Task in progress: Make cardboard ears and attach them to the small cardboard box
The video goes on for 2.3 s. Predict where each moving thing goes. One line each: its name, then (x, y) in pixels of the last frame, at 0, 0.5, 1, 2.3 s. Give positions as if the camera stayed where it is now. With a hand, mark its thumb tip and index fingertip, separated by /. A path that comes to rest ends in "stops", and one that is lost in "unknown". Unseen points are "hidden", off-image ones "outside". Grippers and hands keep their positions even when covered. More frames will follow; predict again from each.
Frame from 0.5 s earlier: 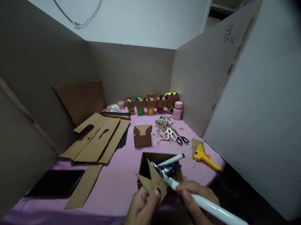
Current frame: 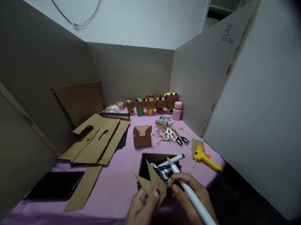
white marker with pink ends: (190, 193) (205, 194) (215, 188) (209, 170)
pointed cardboard ear cutouts: (153, 182) (145, 175) (143, 163) (151, 144)
small cardboard scrap: hidden (181, 185) (191, 181) (193, 166)
left hand: (160, 188)/(164, 186) (152, 178)/(151, 184) (150, 170)/(150, 176) (151, 148)/(151, 153)
right hand: (173, 185)/(171, 180) (191, 183)/(182, 175) (198, 175)/(193, 171) (200, 162)/(198, 159)

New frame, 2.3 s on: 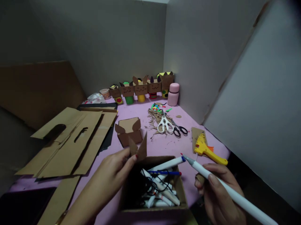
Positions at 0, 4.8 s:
pointed cardboard ear cutouts: (139, 149) (118, 171)

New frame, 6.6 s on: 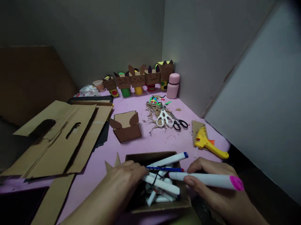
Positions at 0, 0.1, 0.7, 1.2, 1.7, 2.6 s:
white marker with pink ends: (206, 180) (202, 179) (177, 186) stops
tangle of black elastic cord: (150, 179) (149, 179) (149, 171) (157, 169) (152, 171) (109, 165)
all-white marker: (162, 184) (162, 183) (160, 172) (195, 182) (209, 174) (203, 181)
left hand: (139, 182)/(152, 180) (136, 180)/(149, 181) (141, 184)/(146, 186) (144, 189)/(153, 188) (137, 192)/(150, 182) (109, 176)/(113, 171)
right hand: (183, 176)/(190, 184) (181, 178)/(188, 183) (198, 184)/(192, 150) (202, 178)/(196, 174) (221, 169)/(214, 163) (205, 179)/(205, 167)

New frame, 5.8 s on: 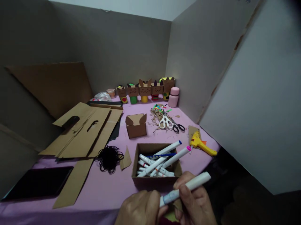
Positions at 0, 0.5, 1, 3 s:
all-white marker: hidden hidden (192, 155) (156, 151)

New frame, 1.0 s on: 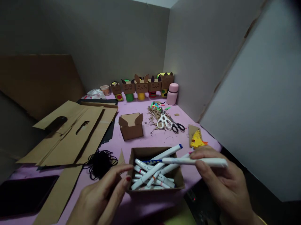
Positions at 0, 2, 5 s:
all-white marker: (195, 162) (153, 155) (153, 155)
small cardboard scrap: hidden (200, 131) (197, 210)
left hand: (126, 178)/(131, 170) (153, 163)/(148, 173) unknown
right hand: (198, 163)/(194, 160) (191, 142)/(188, 141) (198, 190)/(194, 195)

